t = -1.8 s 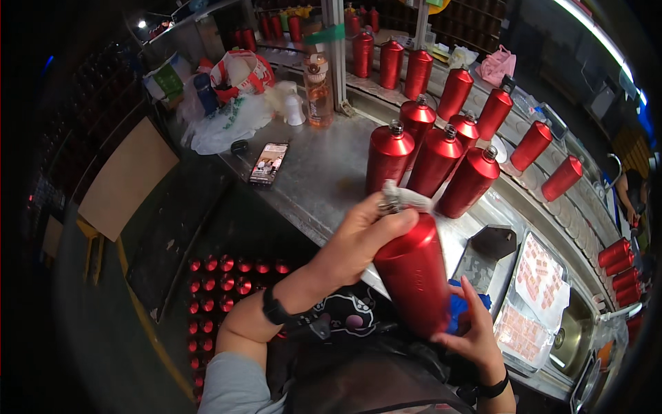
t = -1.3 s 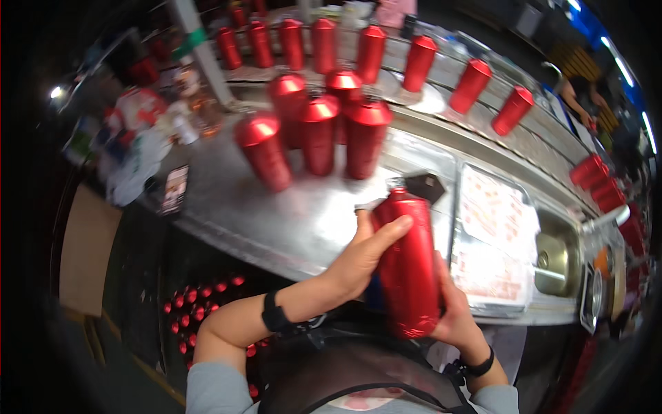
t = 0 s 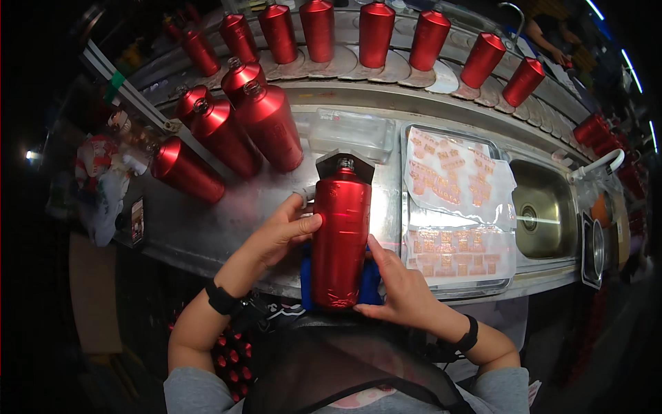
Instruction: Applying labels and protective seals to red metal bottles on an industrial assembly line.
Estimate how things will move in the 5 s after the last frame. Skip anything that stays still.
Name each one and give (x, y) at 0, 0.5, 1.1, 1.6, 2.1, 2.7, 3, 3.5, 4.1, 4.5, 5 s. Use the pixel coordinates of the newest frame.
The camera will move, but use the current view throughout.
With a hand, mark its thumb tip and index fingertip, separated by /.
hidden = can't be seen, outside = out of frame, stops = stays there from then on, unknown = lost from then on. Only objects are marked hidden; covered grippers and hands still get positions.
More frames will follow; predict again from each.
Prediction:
red metal bottle: (339, 238) (341, 232) (344, 222) (336, 208) (338, 203) (328, 196) (321, 189) (322, 188) (324, 186) stops
large gold lettering decal: hidden hidden (494, 180) (505, 178) (536, 207) (384, 178) (311, 170) (328, 173) stops
small dark blue squeegee: hidden hidden (494, 236) (515, 212) (540, 229) (438, 206) (359, 179) (373, 201) (359, 218) hidden hidden
left hand: (322, 215)/(321, 196) (341, 221)/(338, 204) (343, 234)/(336, 202) (335, 218)/(330, 196) (336, 213)/(329, 181) (315, 190)/(320, 168) (313, 178)/(313, 152) (312, 183)/(309, 154) (315, 182)/(312, 153) (317, 181)/(314, 158) (314, 181)/(317, 159)
right hand: (360, 306)/(374, 234) (367, 295)/(374, 230) (495, 203)/(495, 199) (514, 186)/(521, 189) (536, 209)/(540, 210) (414, 172)/(420, 167) (330, 155)/(334, 148) (352, 158)/(360, 158) (337, 185)/(357, 172) (334, 184)/(356, 169) (342, 174)/(360, 164)

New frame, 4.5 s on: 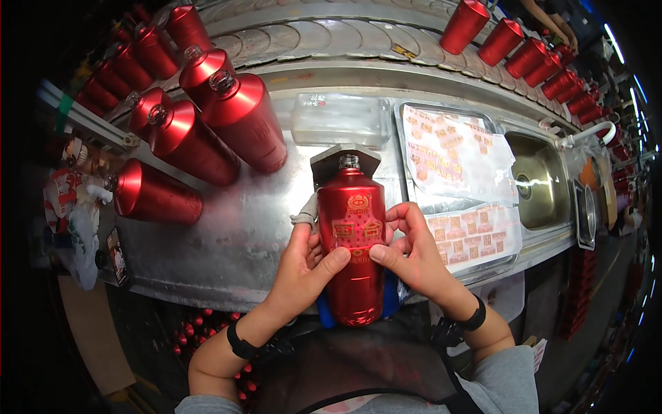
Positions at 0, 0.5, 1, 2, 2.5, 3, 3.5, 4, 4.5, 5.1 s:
red metal bottle: (353, 246) (352, 243) (348, 242) (340, 234) (336, 230) (335, 226) (333, 223) stops
large gold lettering decal: (358, 230) (356, 230) (351, 230) (342, 220) (339, 218) (337, 217) (335, 215) stops
left hand: (348, 250)/(322, 203) (343, 249)/(325, 203) (340, 249)/(325, 205) (328, 224)/(312, 181) (330, 189)/(320, 162) (332, 194)/(319, 162) (321, 186)/(316, 159) unknown
right hand: (371, 250)/(386, 219) (374, 232)/(387, 209) (354, 204)/(380, 183) (357, 189)/(371, 178) (347, 181)/(364, 174) (338, 194)/(363, 173) (347, 183)/(363, 171) (337, 181)/(359, 172) (344, 180)/(359, 168) (360, 196)/(363, 168)

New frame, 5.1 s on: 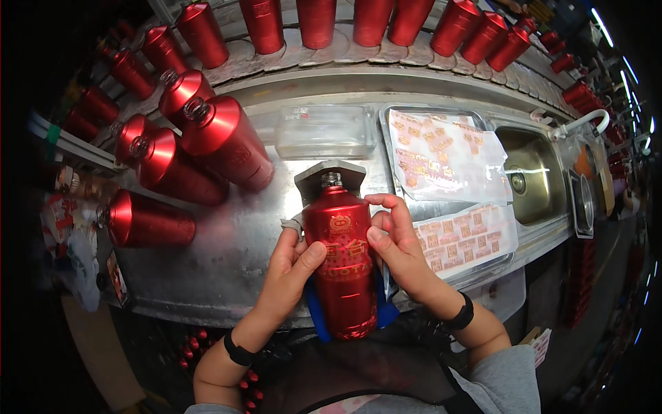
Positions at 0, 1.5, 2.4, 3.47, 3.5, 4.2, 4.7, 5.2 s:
red metal bottle: (341, 261) (347, 269) (348, 268) (342, 273) (341, 275) (335, 278) (320, 279) (317, 279)
large gold lettering decal: (343, 249) (350, 248) (352, 248) (347, 247) (346, 247) (342, 253) (327, 248) (321, 253)
small dark blue squeegee: hidden hidden hidden hidden hidden (399, 234) (336, 254) (337, 253)
left hand: (323, 246)/(316, 214) (326, 256)/(316, 219) (325, 269)/(321, 238) (339, 276)/(322, 250) (339, 276)/(321, 249) (346, 290)/(312, 255) (332, 292)/(301, 256) (331, 290)/(300, 260)
right hand: (369, 232)/(368, 199) (369, 252)/(376, 205) (366, 271)/(377, 211) (364, 266)/(375, 205) (364, 267)/(375, 207) (403, 229)/(404, 197) (332, 253)/(332, 226) (332, 245)/(339, 215)

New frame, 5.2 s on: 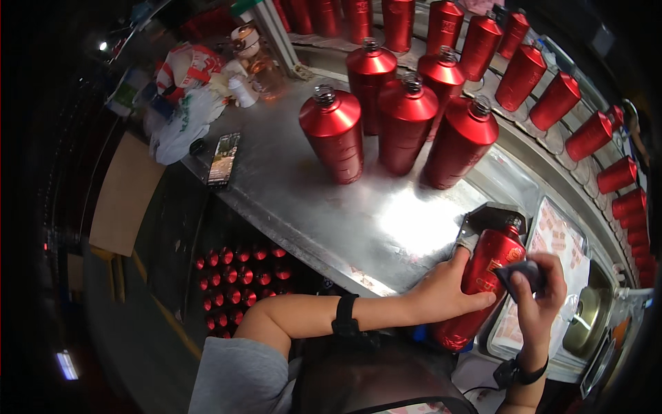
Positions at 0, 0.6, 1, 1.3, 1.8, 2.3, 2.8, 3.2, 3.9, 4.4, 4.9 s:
small dark blue squeegee: (518, 278) (521, 264) (490, 297) (505, 297) (522, 293) (508, 300) (495, 312) (497, 315) (509, 311) (504, 292) (515, 290)
left hand: (491, 299)/(470, 264) (480, 286)/(467, 247) (468, 270)/(469, 244) (477, 276)/(472, 243) (480, 279)/(474, 245) (468, 292)/(480, 262) (480, 311)/(494, 283) (486, 298)/(497, 277) (494, 277)/(494, 258) (481, 276)/(494, 249) (502, 283)/(495, 263)
right hand: (521, 272)/(534, 256) (518, 266)/(526, 259) (487, 320)/(496, 310) (508, 291)/(523, 286) (524, 280)/(535, 282) (519, 279)/(526, 276) (507, 275)/(512, 271) (511, 280)/(507, 277) (526, 289)/(517, 288) (510, 255)/(519, 256) (525, 250)/(527, 257)

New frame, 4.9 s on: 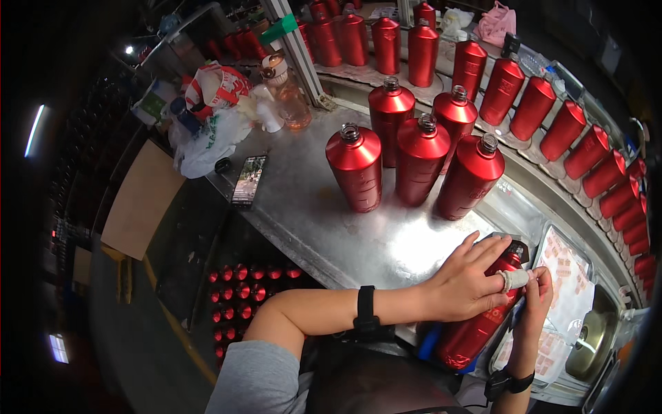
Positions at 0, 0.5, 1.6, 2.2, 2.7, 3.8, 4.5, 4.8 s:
small dark blue squeegee: (519, 314) (534, 306) (514, 318) (525, 315) (522, 317) (516, 334) (510, 331) (485, 323)
left hand: (504, 301)/(498, 284) (507, 307)/(500, 290) (474, 306)/(489, 282) (490, 316)/(503, 290) (498, 316)/(508, 294) (502, 338)/(507, 320) (468, 317)/(478, 295) (460, 312)/(474, 290)
right hand: (530, 272)/(532, 280) (555, 289)/(549, 286) (509, 316)/(522, 309) (529, 307)/(540, 305) (527, 310)/(538, 307) (520, 326)/(530, 324) (500, 350)/(512, 337) (487, 341)/(488, 328)

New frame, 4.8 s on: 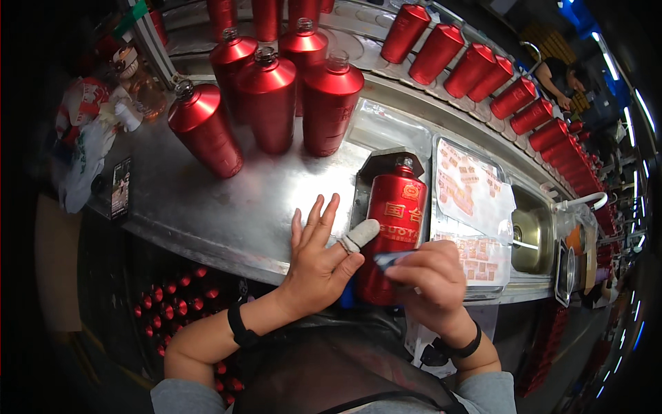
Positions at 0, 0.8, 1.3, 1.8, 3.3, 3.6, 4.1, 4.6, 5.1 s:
small dark blue squeegee: (394, 262) (447, 236) (460, 237) (446, 239) (431, 269) (485, 294) (488, 277) (503, 279) (492, 290)
small gold decal: hidden hidden hidden hidden hidden hidden (498, 251) (500, 252) (485, 258)
left hand: (362, 257)/(369, 228) (406, 212)/(397, 198) (421, 228)/(413, 212) (405, 220)/(411, 197) (365, 271)/(373, 238) (351, 264)/(351, 226) (344, 261)/(345, 224) stops
right hand: (405, 281)/(397, 268) (453, 226)/(461, 219) (466, 227)/(473, 221) (453, 230)/(462, 222) (429, 271)/(438, 256) (487, 258)/(483, 263) (488, 252)/(506, 247) (506, 255)/(510, 256) (493, 256)/(495, 258)

